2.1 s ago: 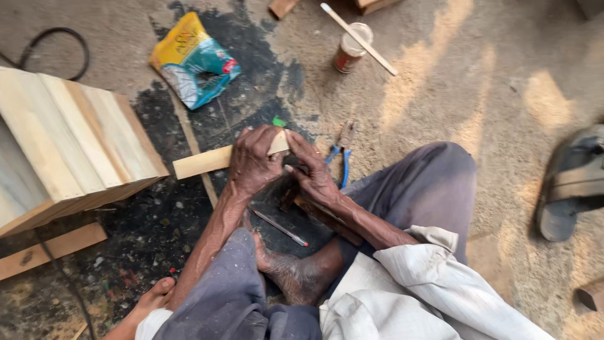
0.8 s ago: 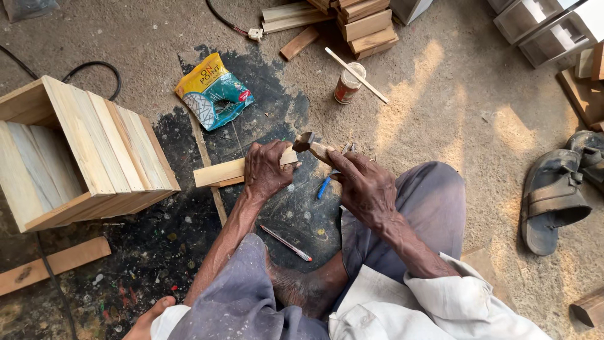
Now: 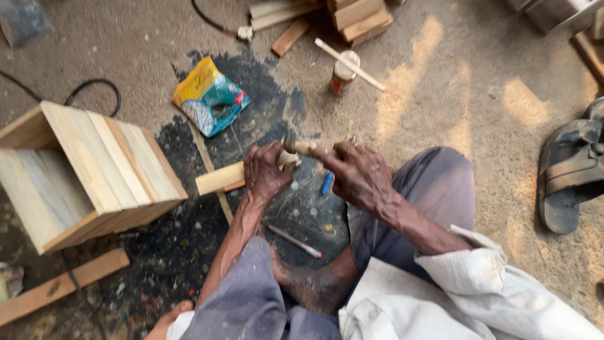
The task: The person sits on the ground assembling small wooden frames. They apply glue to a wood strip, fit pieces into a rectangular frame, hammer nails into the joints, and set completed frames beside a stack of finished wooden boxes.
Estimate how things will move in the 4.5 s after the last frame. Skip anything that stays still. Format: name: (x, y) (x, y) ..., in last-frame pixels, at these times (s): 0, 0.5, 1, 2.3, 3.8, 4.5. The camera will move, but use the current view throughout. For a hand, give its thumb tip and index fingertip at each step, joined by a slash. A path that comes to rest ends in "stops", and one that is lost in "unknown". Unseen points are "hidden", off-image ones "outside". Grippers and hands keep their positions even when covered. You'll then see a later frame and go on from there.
hammer with wooden handle: (311, 150) (311, 153) (310, 152) (314, 150) (316, 150) (336, 187)
left hand: (295, 162)/(287, 155) (291, 159)/(284, 156) (294, 162)/(286, 154) (295, 164)/(286, 155) (296, 161)/(290, 149) (293, 175)/(268, 137)
right hand: (339, 171)/(313, 150) (337, 182)/(314, 151) (337, 172)/(314, 149) (338, 163)/(319, 147) (331, 166)/(316, 146) (344, 205)/(352, 160)

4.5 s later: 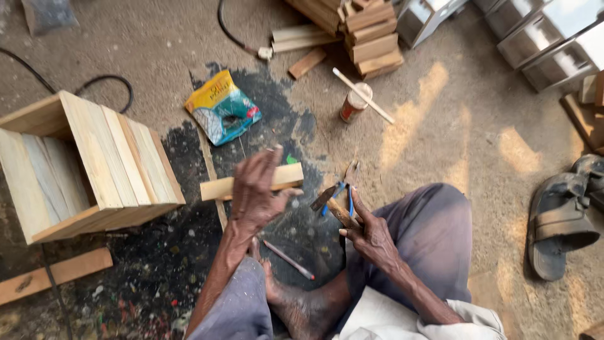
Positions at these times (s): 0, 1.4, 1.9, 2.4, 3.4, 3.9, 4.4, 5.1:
small rectangular wooden frame: (251, 183) (279, 192) (267, 191) (273, 185) (279, 193) (271, 175) stops
hammer with wooden handle: (338, 210) (328, 227) (328, 227) (328, 227) (328, 227) (328, 227) (325, 229) (327, 166)
left hand: (294, 194)/(275, 153) (246, 217)/(231, 199) (256, 192)/(244, 176) (255, 188)/(244, 175) (249, 216)/(233, 197) (251, 218)/(234, 196) (286, 187)/(261, 161) (277, 185)/(257, 160)
right hand: (341, 229)/(353, 185) (324, 183)/(325, 167) (301, 189)/(302, 174) (299, 186)/(299, 170) (322, 183)/(323, 167) (315, 184)/(313, 161) (328, 247)/(322, 213) (327, 177)/(335, 154)

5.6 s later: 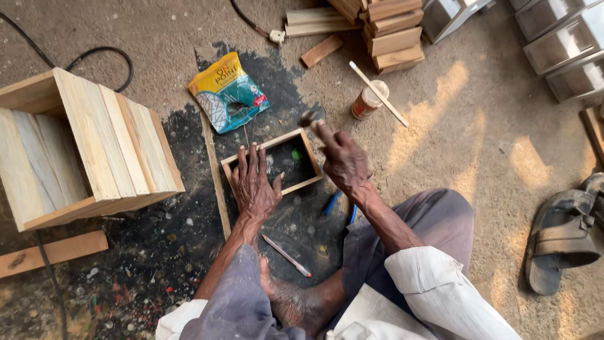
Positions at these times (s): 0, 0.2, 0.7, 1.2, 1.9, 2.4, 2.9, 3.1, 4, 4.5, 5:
small rectangular wooden frame: (272, 168) (273, 167) (274, 167) (267, 166) (264, 161) (269, 167) (270, 165) (274, 166) (290, 181) (293, 185) (272, 177)
hammer with wooden handle: (324, 134) (319, 132) (359, 175) (355, 166) (478, 174) (337, 181) (351, 180) (347, 175) (325, 182) (321, 180) (368, 175)
left hand: (280, 175)/(261, 147) (280, 176)/(261, 149) (273, 182)/(245, 154) (275, 192)/(258, 157) (277, 179)/(260, 150) (284, 180)/(268, 150) (255, 183)/(223, 168) (236, 173)/(220, 163) (286, 178)/(271, 160) (288, 183)/(275, 165) (231, 165)/(230, 157)
right hand: (324, 148)/(323, 122) (321, 146)/(317, 121) (352, 185)/(361, 157) (342, 177)/(358, 147) (408, 184)/(442, 146) (336, 193)/(328, 172) (348, 192)/(350, 170) (346, 185)/(352, 160) (326, 195)/(320, 170) (332, 193)/(312, 171) (358, 188)/(370, 159)

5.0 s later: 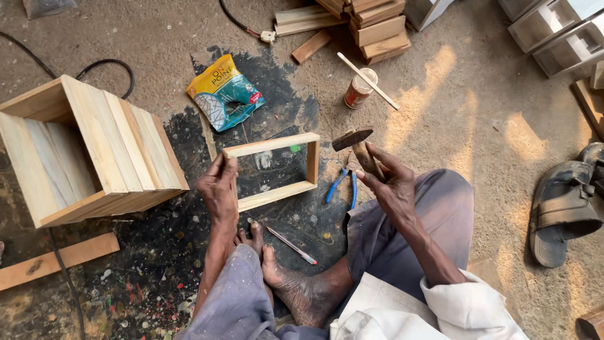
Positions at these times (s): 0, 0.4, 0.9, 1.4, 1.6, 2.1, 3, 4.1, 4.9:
small rectangular wooden frame: (273, 172) (267, 173) (271, 173) (271, 173) (268, 174) (269, 174) (254, 167) stops
hammer with wooden handle: (364, 159) (347, 172) (354, 174) (354, 174) (354, 174) (351, 172) stops
left hand: (232, 162)/(231, 155) (221, 167)/(226, 171) (226, 164)/(223, 156) (225, 164)/(221, 156) (235, 169)/(226, 153) (243, 158)/(244, 150) (254, 174)/(250, 162) (215, 128)/(221, 118) (220, 123)/(231, 111)
right hand: (356, 174)/(366, 146) (351, 185)/(351, 155) (320, 190)/(310, 174) (318, 189)/(305, 172) (322, 186)/(313, 165) (329, 179)/(325, 163) (336, 173)/(334, 154) (337, 176)/(339, 159) (341, 180)/(342, 166)

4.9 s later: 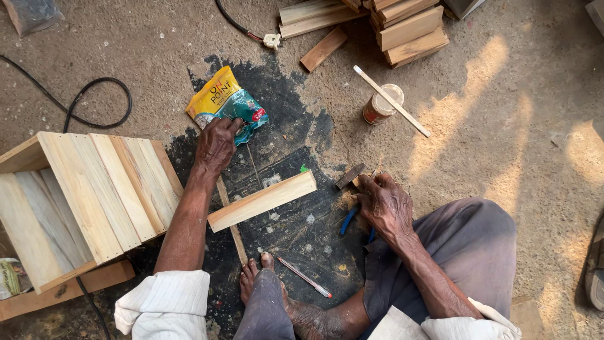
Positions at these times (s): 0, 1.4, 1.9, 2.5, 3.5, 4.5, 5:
left hand: (230, 131)/(240, 117) (239, 127)/(241, 124) (244, 136)/(244, 125) (232, 134)/(235, 130) (233, 134)/(235, 123) (232, 135)/(239, 128) (228, 148)/(229, 140)

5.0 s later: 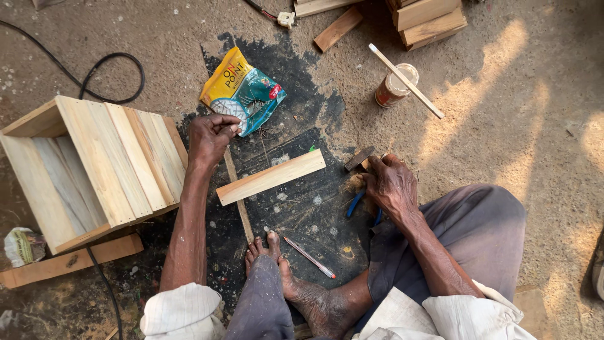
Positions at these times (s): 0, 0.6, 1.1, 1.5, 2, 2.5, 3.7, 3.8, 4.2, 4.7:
hammer with wooden handle: (376, 174) (378, 169) (376, 171) (373, 170) (372, 164) (370, 155) (361, 155) (363, 156) (362, 158) (343, 157)
small metal nail: (237, 127) (244, 132) (237, 131) (288, 147) (312, 141) (316, 144) (321, 145) (318, 134) (321, 135) hidden
left hand: (237, 129)/(238, 121) (241, 130)/(239, 127) (237, 133)/(238, 124) (282, 148)/(283, 141) (311, 140)/(310, 137) (313, 146)/(308, 133) (321, 149)/(315, 137) (325, 156)/(316, 139) stops
right hand: (365, 177)/(371, 158) (367, 173)/(373, 155) (364, 173)/(371, 155) (366, 184)/(371, 150) (369, 182)/(377, 148) (376, 176)/(386, 147) (378, 179)/(371, 162) (382, 181)/(377, 163) (377, 181)/(374, 162) (364, 179)/(357, 158)

